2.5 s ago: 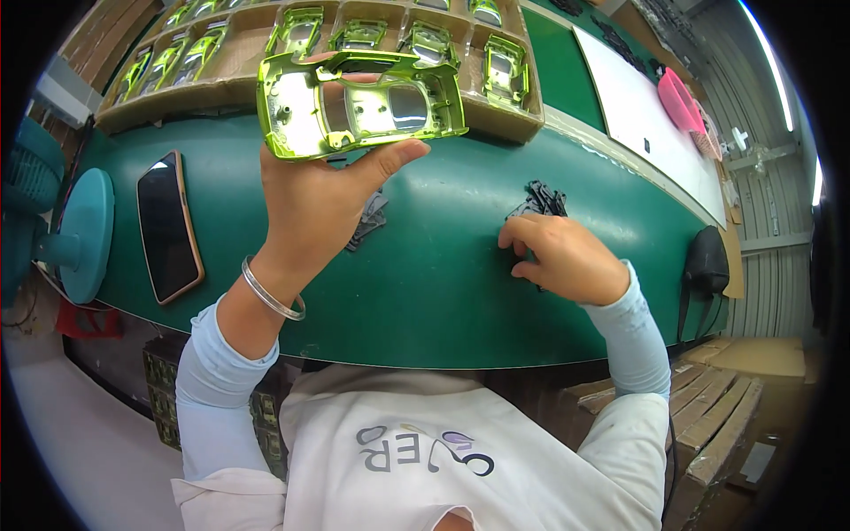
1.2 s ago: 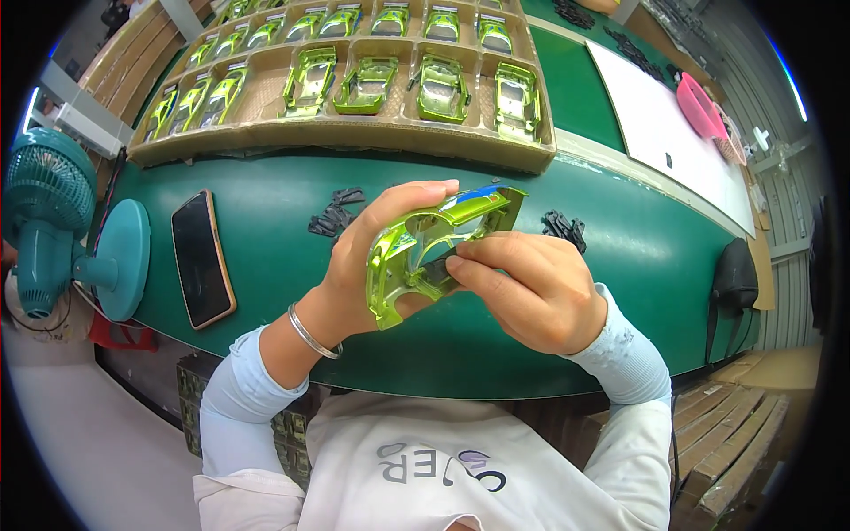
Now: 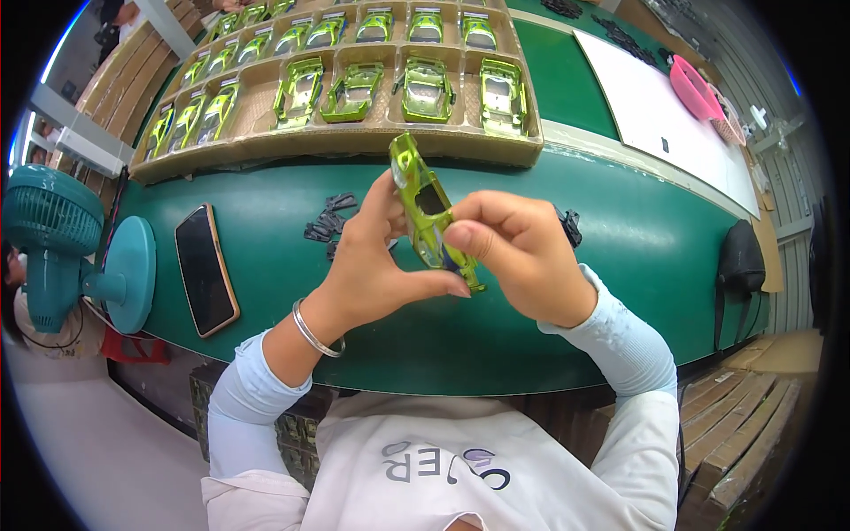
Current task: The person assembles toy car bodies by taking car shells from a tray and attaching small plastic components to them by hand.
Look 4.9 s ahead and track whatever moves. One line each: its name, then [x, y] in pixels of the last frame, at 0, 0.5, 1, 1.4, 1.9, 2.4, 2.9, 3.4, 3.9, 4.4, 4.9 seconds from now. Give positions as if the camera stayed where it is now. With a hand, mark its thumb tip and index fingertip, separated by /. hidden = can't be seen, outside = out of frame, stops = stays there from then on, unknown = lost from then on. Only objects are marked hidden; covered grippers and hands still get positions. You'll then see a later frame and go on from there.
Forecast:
green toy car shell: [433, 215] [471, 272] [448, 302] [466, 322] [477, 335] [476, 339] [474, 339] [476, 341] [475, 303] [479, 343] [442, 323]
small black plastic door panel: [430, 199] [424, 215] [418, 231] [443, 245] [440, 265] [438, 269] [437, 268] [449, 267] [450, 269] [451, 271] [411, 254]
left hand: [464, 286]/[420, 163] [435, 255]/[435, 223] [421, 240]/[419, 220] [431, 243]/[438, 266] [428, 229]/[439, 270] [427, 224]/[437, 271] [438, 235]/[441, 275] [464, 294]/[443, 281] [438, 267]/[445, 234] [440, 282]/[444, 273] [420, 257]/[438, 229]
right hand: [453, 235]/[447, 235] [442, 233]/[435, 213] [445, 263]/[451, 216] [453, 252]/[463, 236] [458, 269]/[470, 249] [462, 271]/[471, 255] [465, 268]/[478, 254] [465, 269]/[456, 252] [474, 251]/[465, 239] [463, 280]/[458, 260] [455, 223]/[417, 211]

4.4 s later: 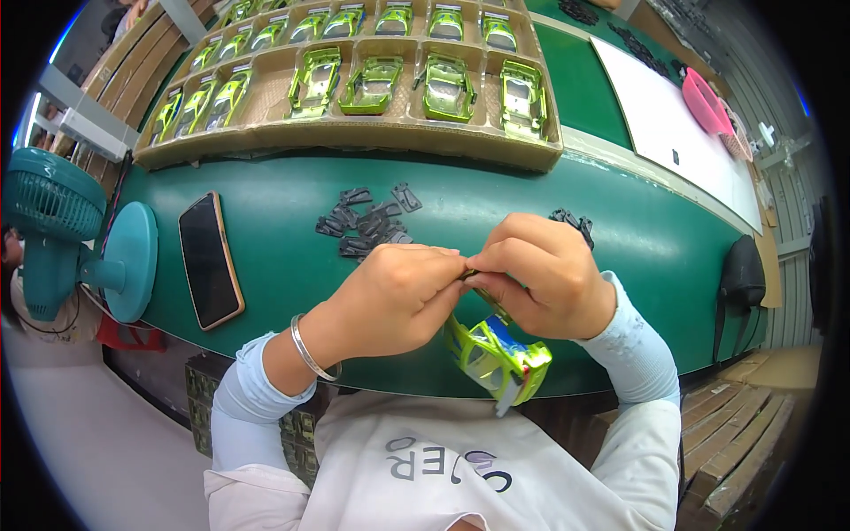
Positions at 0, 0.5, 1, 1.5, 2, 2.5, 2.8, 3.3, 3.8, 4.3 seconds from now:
green toy car shell: [494, 348] [458, 327] [449, 311] [460, 346] [470, 346] [473, 334] [474, 303] [482, 259] [449, 200] [449, 214]
small black plastic door panel: [469, 273] [432, 256] [416, 266] [430, 280] [442, 269] [453, 259] [426, 267] hidden hidden hidden
left hand: [456, 285]/[460, 276] [441, 259]/[463, 232] [432, 258]/[442, 239] [437, 277]/[451, 258] [437, 291]/[451, 272] [445, 275]/[451, 259] [446, 260]/[444, 235] [471, 296]/[482, 225] [465, 258]/[430, 178] [399, 203]/[436, 187]
right hand: [480, 284]/[478, 263] [478, 226]/[437, 211] [473, 237]/[457, 227] [480, 298]/[473, 258] [477, 298]/[492, 288] [460, 279]/[473, 250] [490, 210]/[472, 216] [523, 187]/[502, 176] [496, 207]/[456, 204] [512, 204]/[476, 215]

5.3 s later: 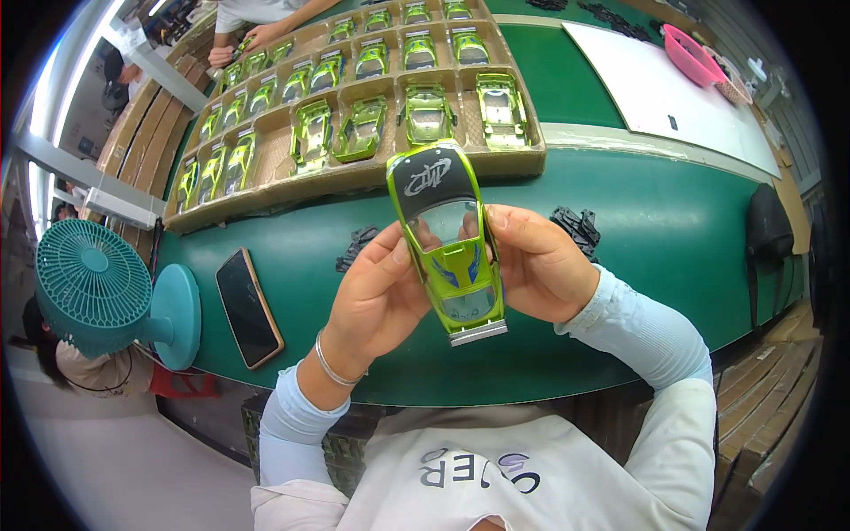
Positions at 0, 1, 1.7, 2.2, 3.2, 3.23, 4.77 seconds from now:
green toy car shell: [446, 239] [256, 131] [260, 159] stops
green toy car shell: [239, 162] hidden [251, 153] [207, 145] [437, 287] [438, 287] [453, 297]
small black plastic door panel: [408, 227] [408, 227] [408, 227] [417, 207] [436, 259] [436, 260] hidden
left hand: [404, 249]/[429, 222] [251, 137]/[246, 123] [253, 156]/[241, 149] [187, 150]/[216, 131] [433, 234]/[488, 250] [434, 235]/[489, 251] [449, 277]/[444, 268]
right hand: [497, 214]/[465, 228] [388, 500]/[333, 515] [446, 259]/[444, 240] [426, 211]/[435, 206] [479, 248]/[471, 241] [479, 249]/[471, 243] [487, 275]/[478, 262]

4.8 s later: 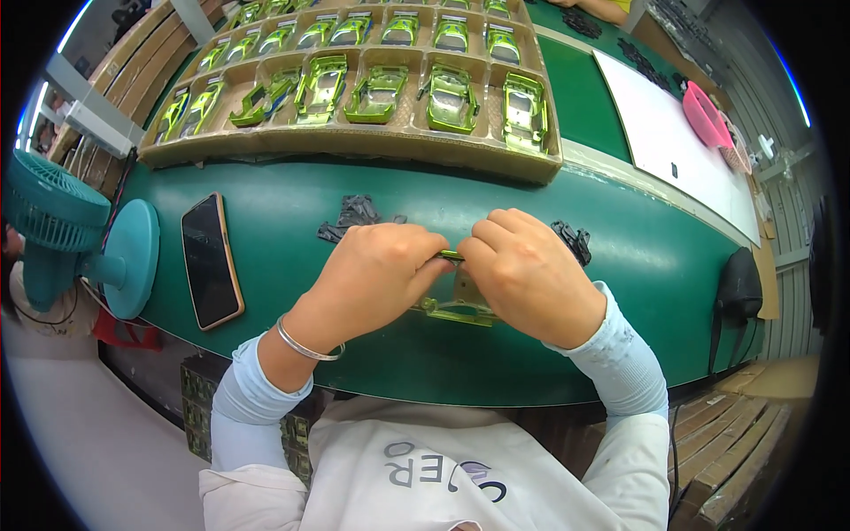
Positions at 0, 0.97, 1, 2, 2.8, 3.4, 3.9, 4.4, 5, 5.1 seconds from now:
green toy car shell: [454, 289] [469, 330] [470, 333] [497, 306] [455, 254] [477, 237] [467, 263] [428, 233] [434, 206] [432, 203]
small black plastic door panel: hidden [455, 247] [454, 249] [468, 246] [380, 239] hidden hidden hidden hidden hidden
left hand: [444, 267]/[439, 257] [442, 256]/[436, 248] [441, 258]/[437, 250] [453, 278]/[465, 240] [403, 225]/[404, 202] [380, 184]/[441, 183] [438, 296]/[481, 212] [390, 194]/[456, 208] [354, 159]/[433, 162] [372, 177]/[429, 158]
right hand: [482, 273]/[477, 257] [470, 257]/[458, 230] [469, 258]/[459, 233] [486, 256]/[486, 235] [486, 215]/[457, 182] [515, 218]/[491, 158] [507, 241]/[476, 184] [544, 260]/[544, 245] [539, 202]/[538, 194] [546, 193]/[542, 181]

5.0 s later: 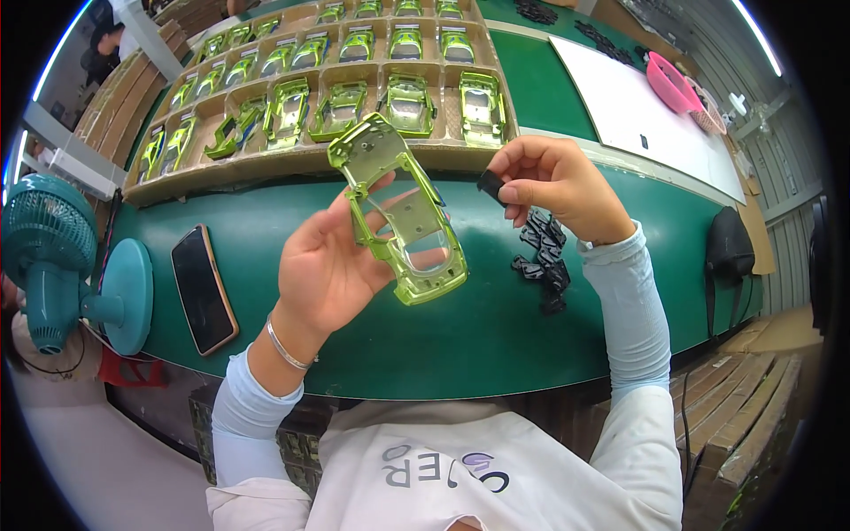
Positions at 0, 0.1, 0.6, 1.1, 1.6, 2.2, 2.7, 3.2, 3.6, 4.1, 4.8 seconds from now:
green toy car shell: [398, 210] [395, 207] [398, 273] [340, 236] [294, 180] [301, 192] [318, 198] [391, 253] [406, 270] [413, 277] [414, 275]
small black plastic door panel: hidden hidden hidden hidden [284, 160] [290, 164] [310, 168] hidden hidden hidden hidden
small black plastic door panel: [493, 186] [501, 173] [481, 233] [460, 258] hidden hidden hidden hidden hidden hidden hidden
small black plastic door panel: hidden hidden hidden hidden hidden hidden hidden [462, 237] [425, 288] [426, 295] [423, 305]
left hand: [317, 176]/[395, 168] [333, 190]/[389, 165] [448, 306]/[400, 216] [406, 252]/[334, 185] [345, 188]/[313, 164] [344, 199]/[312, 168] [362, 220]/[309, 164] [447, 304]/[394, 200] [450, 306]/[415, 217] [446, 307]/[422, 228] [439, 306]/[430, 230]
right hand: [500, 191]/[499, 183] [505, 181]/[500, 170] [497, 230]/[482, 212] [475, 251]/[468, 248] [409, 263]/[391, 251] [532, 255]/[524, 244] [547, 303]/[548, 292] [479, 235]/[466, 206] [457, 293]/[449, 281] [456, 299]/[448, 284] [449, 306]/[423, 294]

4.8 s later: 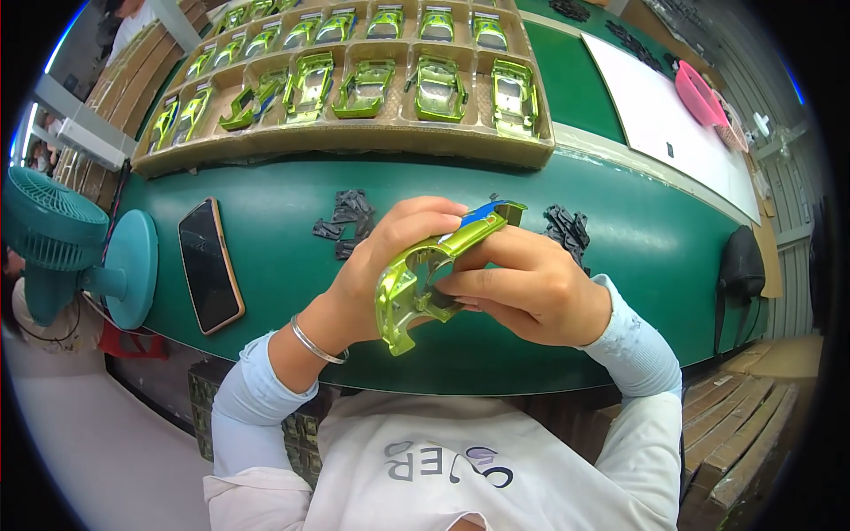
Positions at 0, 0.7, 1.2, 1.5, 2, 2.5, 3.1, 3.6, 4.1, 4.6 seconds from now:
green toy car shell: [438, 265] [439, 270] [436, 266] [436, 275] [475, 238] [474, 305] [458, 335] [475, 349] [484, 349] [461, 308]
left hand: [460, 300]/[461, 220] [455, 302]/[461, 224] [462, 308]/[457, 215] [458, 309]/[455, 224] [472, 278]/[417, 162] [429, 271]/[443, 250] [437, 277]/[455, 253] [453, 285]/[457, 269] [455, 282]/[458, 268] [445, 266]/[455, 243]
right hand: [471, 301]/[447, 287] [473, 317]/[453, 298] [457, 315]/[455, 295] [472, 326]/[453, 300] [481, 235]/[479, 211] [447, 258]/[440, 237] [458, 280]/[454, 256] [463, 286]/[463, 268] [467, 287]/[463, 265] [471, 245]/[453, 232]

